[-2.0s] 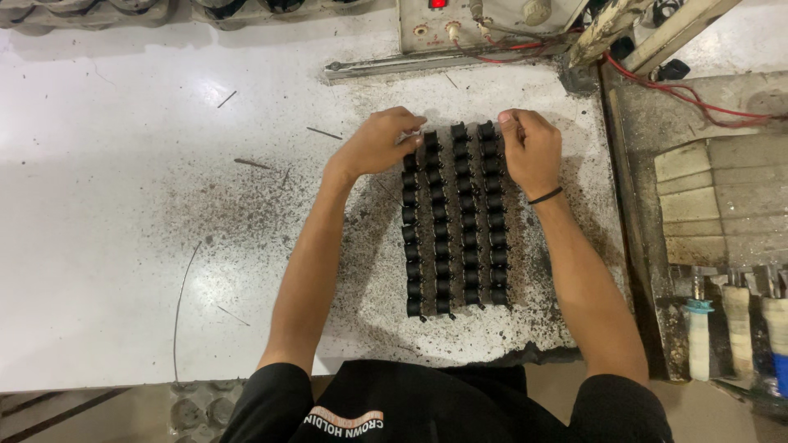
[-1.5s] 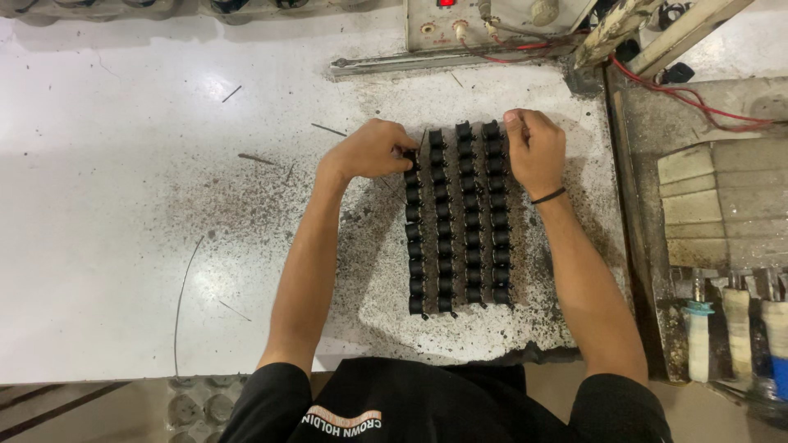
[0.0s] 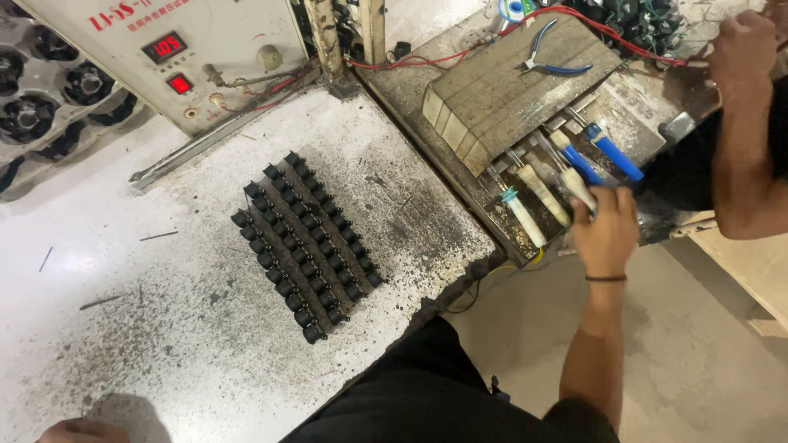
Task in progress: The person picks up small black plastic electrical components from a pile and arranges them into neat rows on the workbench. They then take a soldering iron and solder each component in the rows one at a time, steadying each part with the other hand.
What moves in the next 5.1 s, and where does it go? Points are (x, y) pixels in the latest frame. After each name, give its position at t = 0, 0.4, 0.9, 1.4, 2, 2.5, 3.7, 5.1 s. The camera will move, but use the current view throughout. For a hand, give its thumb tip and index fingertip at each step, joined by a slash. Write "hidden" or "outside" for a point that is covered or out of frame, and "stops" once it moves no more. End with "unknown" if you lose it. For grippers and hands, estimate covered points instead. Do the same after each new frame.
white soldering iron with teal collar: (517, 210) (517, 210) (517, 205) (519, 264) (419, 282) (482, 293) (432, 294) (415, 276)
blue soldering iron with tape-wrapped handle: (579, 190) (600, 214) (566, 174) stops
left hand: (73, 414)/(72, 409) (289, 339)/(293, 332) (377, 310)/(380, 309) (395, 298)/(406, 292) (445, 294)/(452, 281) (376, 297)/(377, 272) (406, 307)/(401, 291) (396, 289)/(392, 273)
right hand: (578, 201)/(592, 194) (596, 228)/(615, 220) (519, 211)/(535, 200) (524, 272)/(538, 258) (455, 303)/(450, 241) (504, 306)/(496, 282) (459, 303)/(458, 279) (444, 282)/(440, 259)

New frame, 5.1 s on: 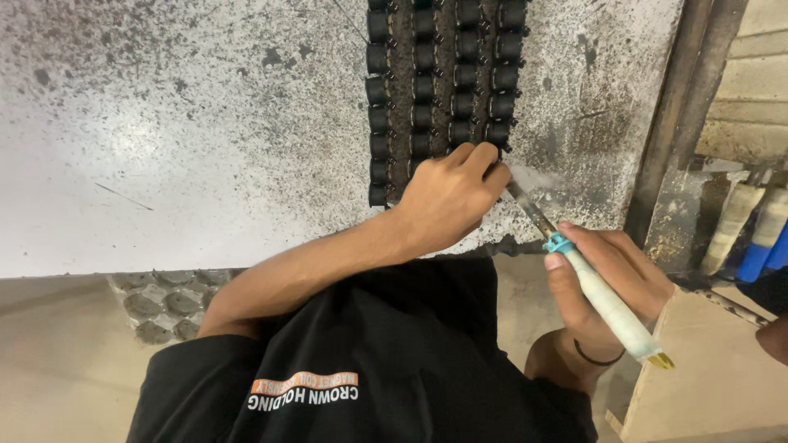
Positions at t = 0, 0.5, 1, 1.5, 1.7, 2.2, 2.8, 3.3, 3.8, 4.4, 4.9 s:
white soldering iron with teal collar: (581, 268) (606, 245) (604, 241) (629, 225) (621, 218) (615, 211) (616, 206) (645, 207) (627, 195) (626, 183) (653, 174)
left hand: (479, 196)/(491, 178) (487, 151)/(518, 127) (479, 173)/(490, 155) (472, 166)/(513, 139) (486, 112)/(523, 87) (482, 135)/(491, 128) (482, 136)/(498, 123) (478, 138)/(503, 116) (488, 86)/(501, 76) (489, 103)/(502, 94) (497, 97)/(525, 76)
right hand: (554, 249)/(573, 224) (595, 242)/(600, 216) (583, 225)/(596, 198) (614, 218)/(624, 194) (610, 216)/(639, 195) (597, 199)/(611, 176) (588, 191)/(606, 171) (620, 197)/(628, 170) (616, 194)/(634, 166) (601, 169)/(610, 146) (632, 161)/(635, 138)

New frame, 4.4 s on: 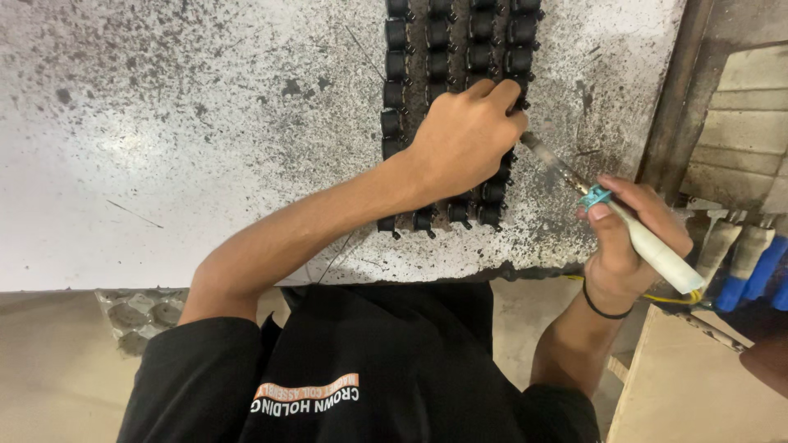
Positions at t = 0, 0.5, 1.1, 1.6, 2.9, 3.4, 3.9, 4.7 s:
white soldering iron with teal collar: (618, 218) (643, 212) (631, 191) (626, 174) (639, 148) (660, 139) (651, 125) (667, 100)
long thin solder wire: (339, 252) (340, 260) (342, 251) (346, 249) (348, 243) (348, 234) (351, 230) (350, 238)
left hand: (491, 135)/(503, 127) (501, 133)/(528, 117) (490, 110)/(506, 100) (505, 119)/(519, 99) (503, 84)/(518, 73) (536, 9)/outside (498, 49)/(515, 41) outside
right hand: (595, 204)/(604, 183) (624, 198)/(627, 177) (619, 177)/(618, 155) (604, 164)/(617, 139) (625, 135)/(623, 113) (666, 127)/(656, 101) (653, 114)/(650, 91) (671, 91)/(662, 67)

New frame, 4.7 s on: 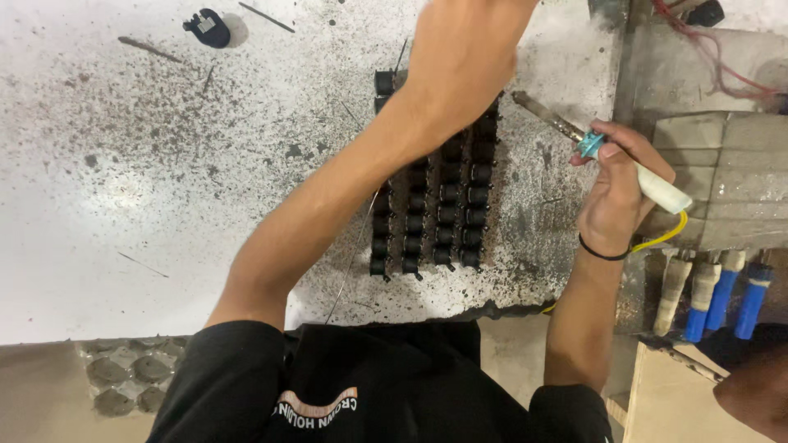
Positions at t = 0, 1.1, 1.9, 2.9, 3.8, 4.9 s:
white soldering iron with teal collar: (613, 158) (606, 142) (605, 119) (604, 105) (604, 145) (592, 120)
long thin solder wire: (343, 283) (370, 239) (357, 240) (364, 233) (350, 243) (331, 226)
left hand: (496, 46)/(508, 34) (479, 93)/(494, 78) (476, 67)/(484, 62) (479, 75)/(486, 68) (470, 77)/(482, 67) outside
right hand: (615, 151)/(605, 131) (600, 131)/(593, 110) (600, 110)/(593, 91) (592, 95)/(583, 75) (600, 135)/(594, 114) (586, 110)/(578, 93)

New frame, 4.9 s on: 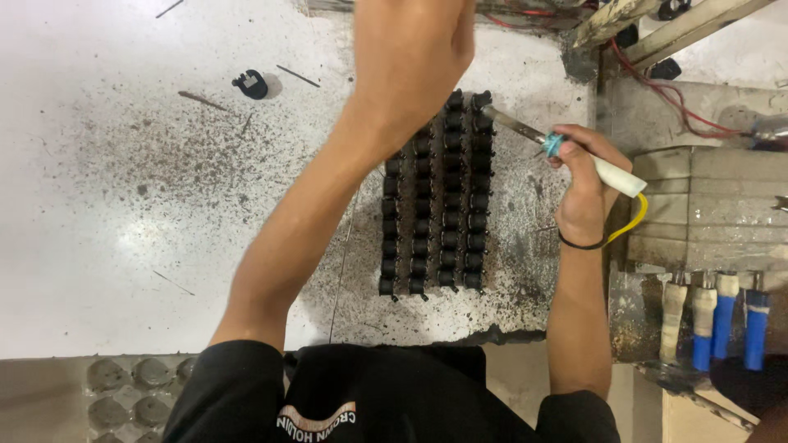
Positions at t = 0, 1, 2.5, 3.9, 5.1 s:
white soldering iron with teal collar: (576, 156) (560, 142) (561, 168) (560, 213) (546, 212)
long thin solder wire: (346, 244) (360, 266) (360, 270) (334, 302) (337, 305)
left hand: (462, 1)/outside (452, 123)/(460, 113) (456, 125)/(455, 120) (436, 169)/(446, 160) (448, 174)/(453, 166)
right hand: (570, 148)/(562, 134) (548, 134)/(542, 119) (553, 161)/(548, 143) (555, 205)/(548, 187) (527, 197)/(529, 181)

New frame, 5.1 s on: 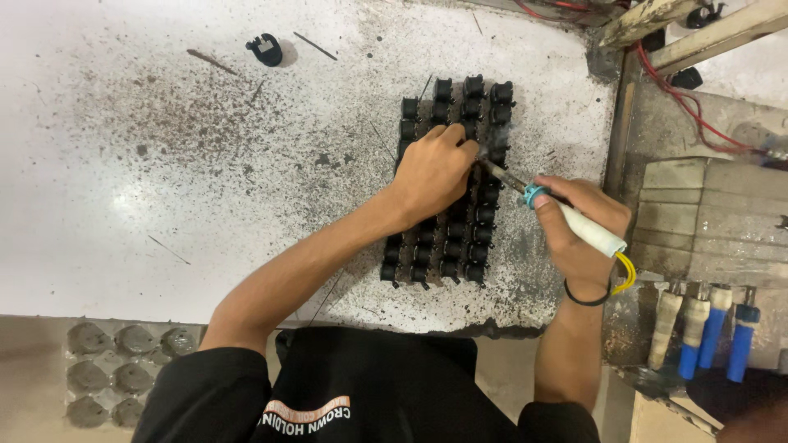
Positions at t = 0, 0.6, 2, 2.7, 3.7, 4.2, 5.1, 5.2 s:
white soldering iron with teal collar: (555, 210) (562, 253) (578, 248) (550, 265) (559, 289) (551, 289) (550, 318) (551, 318)
long thin solder wire: (334, 287) (320, 304) hidden hidden hidden hidden hidden hidden
left hand: (458, 164)/(463, 156) (445, 171)/(447, 169) (450, 176)/(451, 170) (445, 210)/(451, 205) (434, 218)/(450, 204) (445, 224)/(455, 218) (441, 245)/(446, 238) (440, 244)/(446, 236)
right hand: (538, 194)/(542, 178) (557, 242)/(554, 220) (574, 239)/(566, 221) (541, 254)/(545, 234) (558, 282)/(556, 258) (543, 277)/(544, 256) (548, 316)/(547, 290) (547, 312)/(546, 289)

